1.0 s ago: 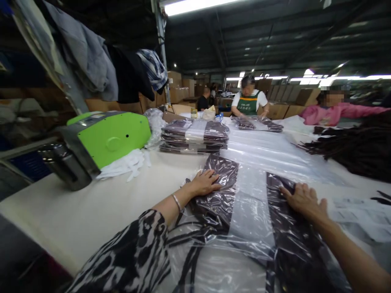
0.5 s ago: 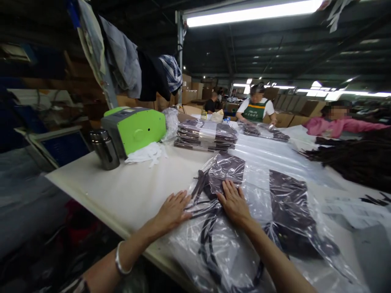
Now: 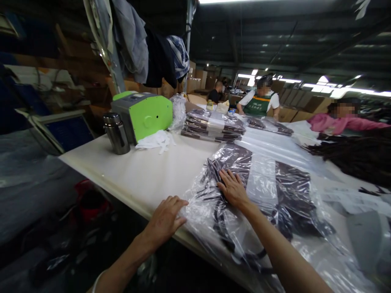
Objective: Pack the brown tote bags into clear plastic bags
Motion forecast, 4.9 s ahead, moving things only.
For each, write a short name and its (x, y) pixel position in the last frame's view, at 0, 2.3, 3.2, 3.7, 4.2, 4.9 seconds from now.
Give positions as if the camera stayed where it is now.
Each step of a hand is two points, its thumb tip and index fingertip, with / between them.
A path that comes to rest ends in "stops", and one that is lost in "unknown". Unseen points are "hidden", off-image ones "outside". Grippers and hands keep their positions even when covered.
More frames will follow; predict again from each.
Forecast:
brown tote bags in a clear plastic bag: (260, 203) (248, 195) (247, 197) (251, 199) (255, 201) (252, 206)
left hand: (185, 217)/(189, 204) (236, 254)/(247, 241) (206, 220)/(209, 208) (181, 236)/(172, 211) (148, 224)/(152, 223) (172, 218)/(170, 222)

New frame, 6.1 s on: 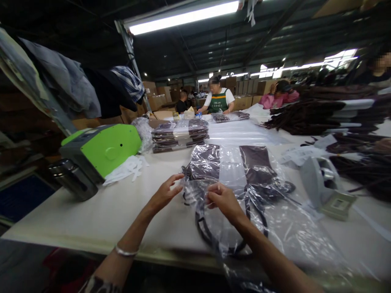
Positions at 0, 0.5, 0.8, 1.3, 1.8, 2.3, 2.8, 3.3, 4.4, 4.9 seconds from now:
left hand: (184, 187)/(185, 178) (188, 182)/(185, 187) (188, 180)/(184, 185) (211, 181)/(212, 172) (188, 187)/(186, 192) (219, 185)/(216, 191) (219, 185)/(216, 186) (217, 184)/(216, 185) (220, 186)/(217, 186) (221, 186)/(217, 186)
right hand: (208, 194)/(208, 192) (220, 183)/(220, 188) (223, 184)/(223, 187) (216, 176)/(219, 182) (201, 203)/(186, 198) (211, 247)/(213, 227) (290, 232)/(282, 224) (347, 191)/(343, 194) unknown

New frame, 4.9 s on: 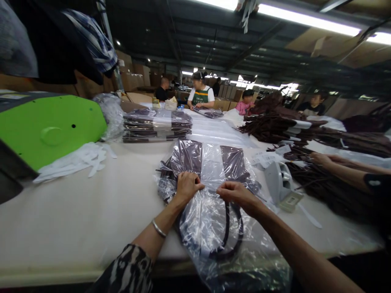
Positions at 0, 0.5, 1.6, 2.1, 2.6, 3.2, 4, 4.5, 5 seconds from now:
brown tote bags in a clear plastic bag: (211, 190) (209, 186) (208, 186) (209, 187) (209, 186) (208, 187) (213, 172) (210, 174) (211, 177)
left hand: (203, 185)/(199, 185) (203, 184)/(199, 185) (200, 184)/(199, 182) (199, 182)/(199, 181) (193, 182)/(197, 180) (171, 164)/(165, 166) (198, 143)/(200, 135) (199, 217)/(206, 199) (200, 258)/(209, 235)
right hand: (217, 190)/(221, 196) (202, 187)/(209, 190) (208, 188)/(214, 184) (204, 190)/(198, 184) (193, 197)/(195, 188) (243, 177)/(249, 176) (235, 185)/(234, 189) (209, 202)/(204, 205) unknown

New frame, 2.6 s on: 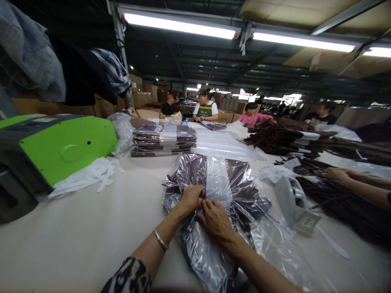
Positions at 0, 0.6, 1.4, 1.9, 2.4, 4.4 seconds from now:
brown tote bags in a clear plastic bag: (216, 203) (215, 205) (220, 188) (217, 191) (217, 194) (212, 185)
left hand: (199, 199)/(203, 196) (177, 179)/(171, 181) (203, 158)/(205, 149) (206, 239)/(213, 218) (208, 290)/(217, 262) (204, 183)/(200, 188)
right hand: (199, 216)/(201, 205) (252, 194)/(258, 192) (243, 203)/(242, 207) (216, 221)/(211, 225) unknown

